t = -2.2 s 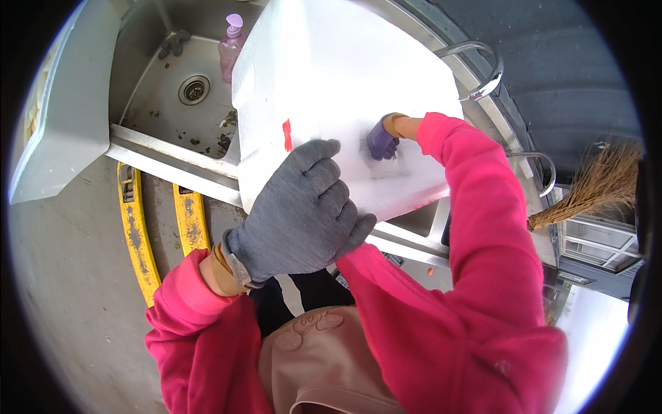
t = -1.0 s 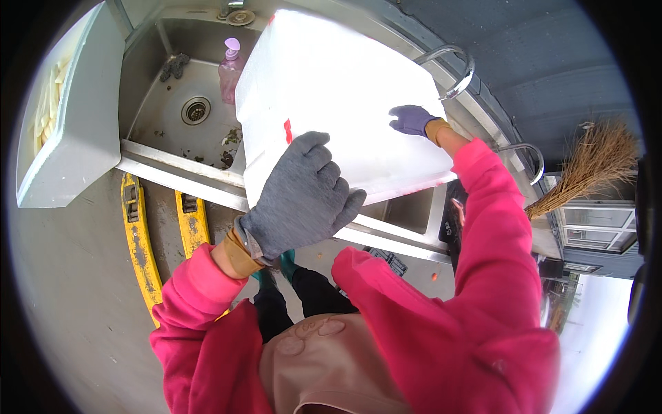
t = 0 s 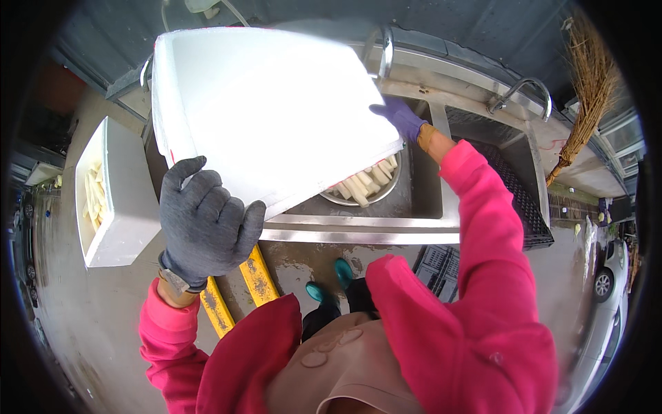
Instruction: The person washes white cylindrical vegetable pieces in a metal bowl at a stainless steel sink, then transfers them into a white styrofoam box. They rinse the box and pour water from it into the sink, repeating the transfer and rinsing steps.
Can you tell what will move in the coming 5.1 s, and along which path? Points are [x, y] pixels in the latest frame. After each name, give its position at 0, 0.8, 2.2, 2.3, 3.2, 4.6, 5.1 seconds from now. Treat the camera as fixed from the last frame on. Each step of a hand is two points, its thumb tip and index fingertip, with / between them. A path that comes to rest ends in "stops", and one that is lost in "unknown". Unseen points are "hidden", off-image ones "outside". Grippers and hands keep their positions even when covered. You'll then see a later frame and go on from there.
white styrofoam box with red and green markings: [271, 119] [300, 143] [388, 178] [411, 182] [462, 159] [453, 139] [401, 155]
left hand: [254, 205]/[232, 215] [244, 209]/[237, 215] [287, 190]/[280, 195] [309, 184]/[301, 190] [372, 161]/[367, 147] [376, 104]/[372, 86] [307, 119]/[306, 96]
right hand: [371, 107]/[367, 104] [389, 130]/[386, 122] [498, 162]/[488, 154] [514, 170]/[506, 158] [554, 180]/[553, 174] [538, 187]/[542, 179] [503, 161]/[500, 163]

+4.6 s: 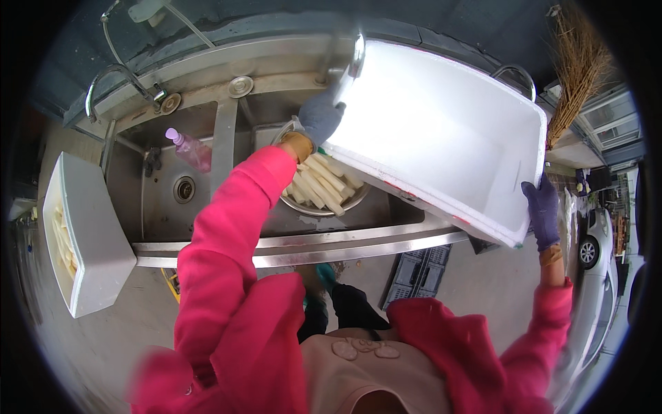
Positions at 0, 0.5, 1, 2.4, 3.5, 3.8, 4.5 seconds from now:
white styrofoam box with red and green markings: [434, 140] [378, 165] [281, 166] [151, 320] [253, 332] [265, 303] [257, 351]
left hand: [344, 104]/[339, 84] [268, 133]/[264, 105] [141, 138]/[139, 101] unknown
right hand: [527, 185]/[530, 175] [491, 162]/[487, 163] [398, 150]/[397, 145] [239, 142]/[237, 134] [284, 335]/[289, 323] [308, 313]/[306, 309] [295, 345]/[289, 340]

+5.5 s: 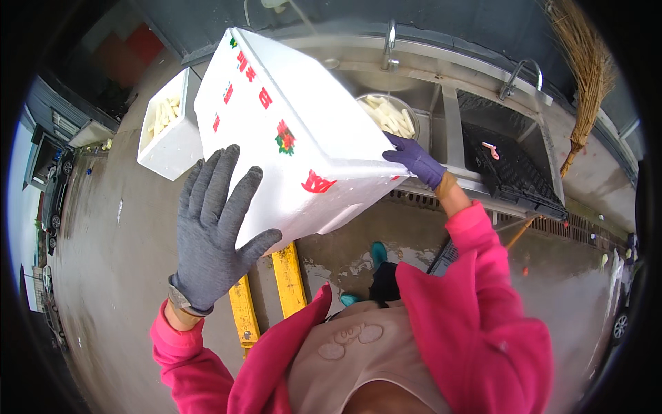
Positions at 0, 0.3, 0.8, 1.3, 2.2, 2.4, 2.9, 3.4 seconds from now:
white styrofoam box with red and green markings: [295, 140] [352, 99] [355, 99] [359, 79] [323, 51] [322, 49] [314, 50] [322, 58]
left hand: [276, 237]/[258, 172] [291, 153]/[286, 101] [311, 88]/[317, 53] [323, 57]/[338, 35] [327, 77]/[327, 61] [327, 80]/[327, 66] [339, 81]/[339, 72] [354, 85]/[353, 77]
right hand: [386, 156]/[379, 136] [426, 115]/[424, 110] [430, 103]/[425, 98] [416, 89]/[411, 81] [391, 73]/[383, 78] [389, 70]/[384, 73] [384, 80]/[376, 84] [395, 85]/[389, 88]

